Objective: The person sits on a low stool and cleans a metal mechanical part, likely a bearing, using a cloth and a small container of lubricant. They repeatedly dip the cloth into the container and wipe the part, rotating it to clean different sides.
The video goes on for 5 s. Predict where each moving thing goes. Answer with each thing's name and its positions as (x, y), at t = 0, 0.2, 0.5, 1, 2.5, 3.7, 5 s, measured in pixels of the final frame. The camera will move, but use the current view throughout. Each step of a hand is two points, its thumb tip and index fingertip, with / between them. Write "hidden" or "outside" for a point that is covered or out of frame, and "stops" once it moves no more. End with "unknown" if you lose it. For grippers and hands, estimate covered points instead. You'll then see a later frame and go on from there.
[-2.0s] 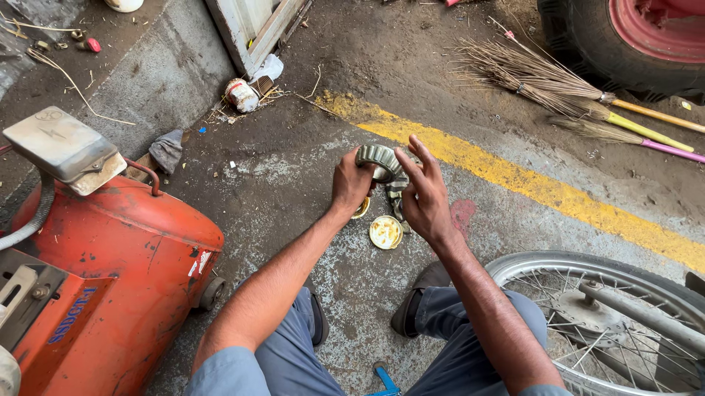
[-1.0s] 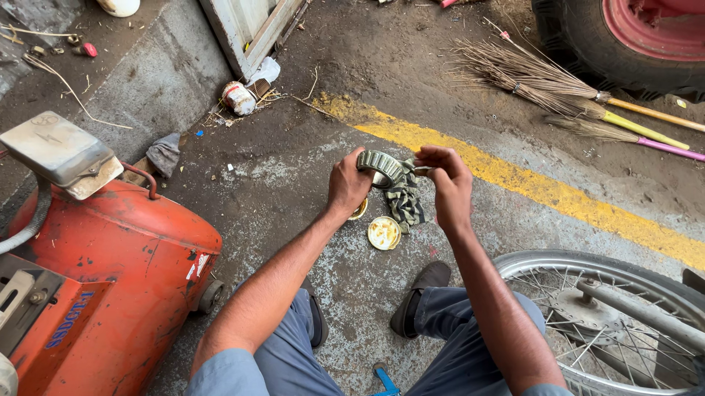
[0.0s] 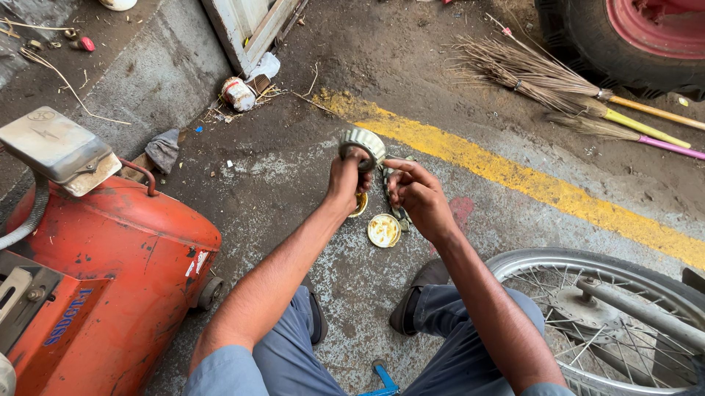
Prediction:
metal tapered roller bearing: (362, 148) (353, 146) (358, 149) (349, 135) (371, 131) (383, 117) (453, 176)
left hand: (361, 157)/(368, 161) (355, 153)/(359, 163) (359, 152)/(364, 165) (351, 139)/(360, 151) (365, 122)/(362, 113) (376, 121)/(371, 106) (431, 204)/(435, 179)
right hand: (406, 193)/(388, 163) (407, 192)/(390, 162) (409, 192)/(397, 167) (405, 162)/(393, 144) (410, 156)/(402, 150) (393, 124)/(396, 97) (441, 161)/(427, 161)

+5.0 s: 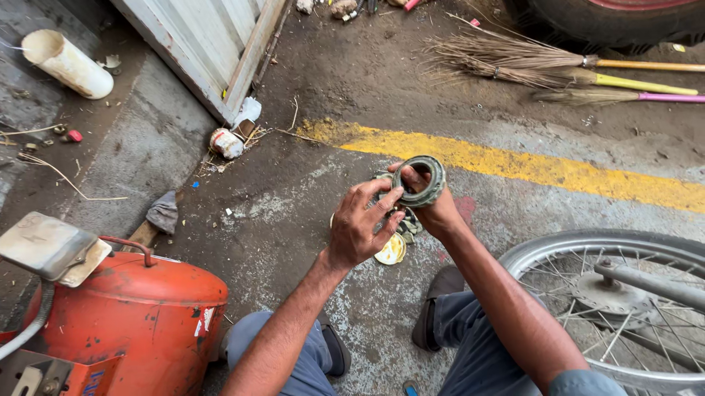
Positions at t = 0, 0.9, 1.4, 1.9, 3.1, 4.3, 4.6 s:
metal tapered roller bearing: (420, 181) (401, 174) (399, 178) (397, 181) (382, 189) (391, 197) (386, 181)
left hand: (401, 215)/(399, 190) (396, 197)/(384, 170) (400, 192)/(390, 177) (398, 194)/(391, 182) (383, 180)/(385, 189) (378, 203)/(392, 199) (372, 187)/(384, 181)
right hand: (407, 169)/(395, 170) (400, 166)/(398, 156) (394, 172)/(392, 159) (392, 176)/(393, 159) (394, 183)/(386, 165) (387, 188)/(382, 170) (399, 183)/(381, 153)

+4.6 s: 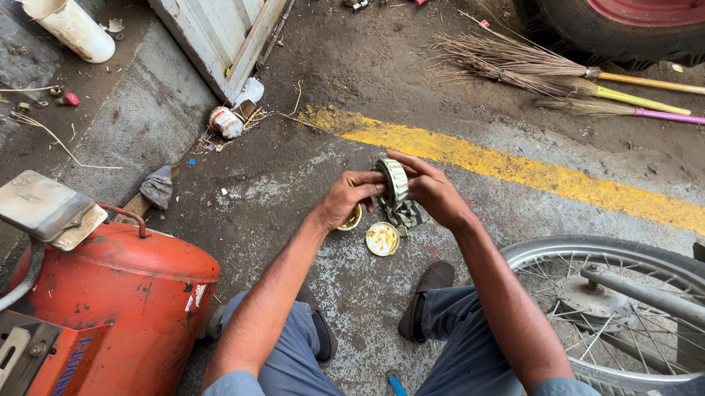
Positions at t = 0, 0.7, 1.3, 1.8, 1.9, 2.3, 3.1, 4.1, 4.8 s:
metal tapered roller bearing: (393, 183) (390, 190) (391, 199) (391, 196) (391, 196) (389, 196) (384, 195) (384, 187) (381, 195)
left hand: (379, 187)/(391, 183) (384, 198)/(387, 201) (392, 209)/(392, 208) (391, 204)/(381, 207) (392, 204)/(382, 206) (391, 196)/(383, 203) (386, 191)/(383, 200) (387, 187)/(390, 192) (384, 186)/(392, 192)
right hand: (407, 185)/(390, 154) (399, 202)/(385, 164) (395, 216)/(381, 174) (390, 214)/(379, 172) (390, 214)/(379, 172) (386, 217)/(379, 172) (379, 216)/(376, 170) (378, 198)/(378, 160) (373, 223)/(373, 164)

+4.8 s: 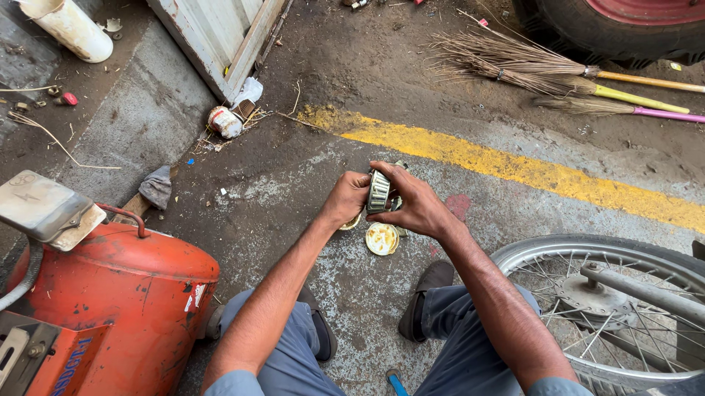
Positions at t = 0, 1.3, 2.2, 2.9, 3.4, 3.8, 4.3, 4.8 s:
metal tapered roller bearing: (379, 192) (391, 204) (386, 199) (389, 202) (388, 200) stops
left hand: (382, 184)/(390, 190) (399, 207)/(405, 206) (393, 195)/(401, 196) (397, 201)/(401, 206) (395, 201)/(400, 199) (392, 198)/(395, 203) (381, 187)/(388, 195) (390, 193)/(399, 193)
right hand: (371, 221)/(372, 162) (387, 228)/(372, 181) (383, 224)/(376, 171) (392, 212)/(375, 184) (386, 226)/(378, 175) (381, 230)/(377, 169) (378, 220)/(368, 168) (381, 228)/(375, 169)

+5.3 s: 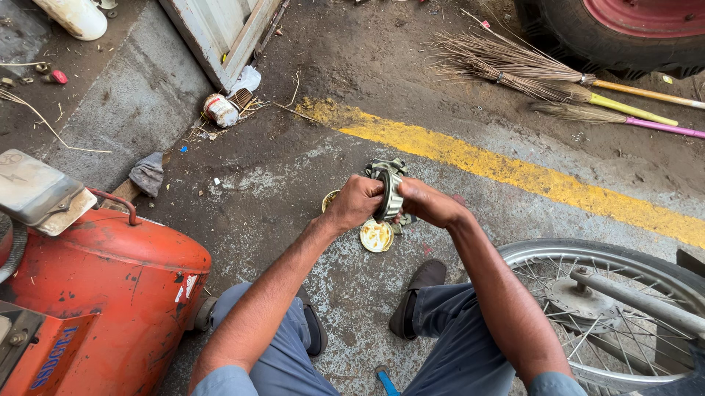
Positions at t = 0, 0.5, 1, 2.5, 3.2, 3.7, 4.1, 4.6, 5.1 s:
metal tapered roller bearing: (389, 195) (386, 187) (381, 183) (368, 173) (386, 169) (379, 175) (376, 175) (368, 164) (360, 160)
left hand: (396, 193)/(396, 202) (390, 187)/(393, 196) (386, 184)/(394, 178) (374, 178)/(370, 182) (365, 154)/(382, 170) (361, 151)/(366, 177) (358, 150)/(364, 176) (344, 147)/(358, 166) (343, 150)/(362, 158)
right hand: (401, 186)/(377, 196) (400, 171)/(382, 187) (383, 196)/(382, 161) (381, 180)/(383, 164) (409, 161)/(395, 153) (416, 177)/(394, 155) (415, 174)/(392, 158) (409, 172)/(388, 155) (401, 177)/(386, 159)

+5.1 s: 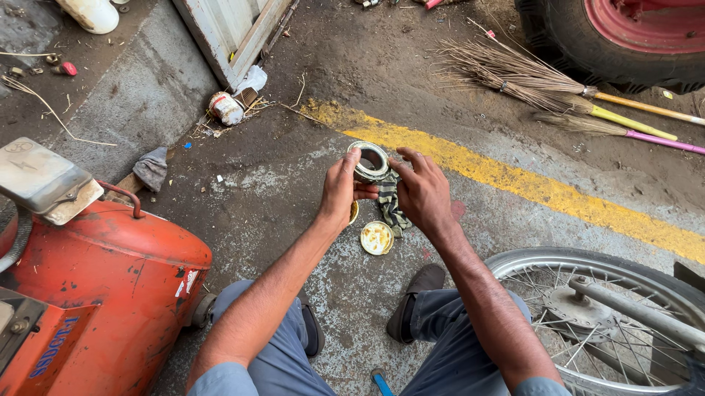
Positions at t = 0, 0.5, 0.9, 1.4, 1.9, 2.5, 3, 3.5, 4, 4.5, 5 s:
metal tapered roller bearing: (368, 162) (371, 159) (375, 163) (381, 168) (377, 167) (377, 168) (385, 160) (380, 160) (383, 169) (381, 163) (380, 163)
left hand: (352, 151)/(369, 160) (351, 149)/(372, 157) (353, 150)/(373, 159) (355, 146)/(379, 164) (354, 152)/(376, 170) (355, 155)/(375, 170) (359, 156)/(387, 164) (358, 153)/(381, 162) (362, 147)/(376, 177) (359, 152)/(379, 168) (360, 154)/(380, 169)
right hand: (407, 180)/(393, 161) (393, 181)/(396, 156) (389, 181)/(394, 165) (392, 189)/(400, 177) (388, 184)/(394, 172) (389, 186)/(396, 169) (400, 173)/(413, 159) (395, 177)/(402, 163) (395, 187)/(405, 177) (393, 181)/(402, 171) (392, 182)/(402, 162)

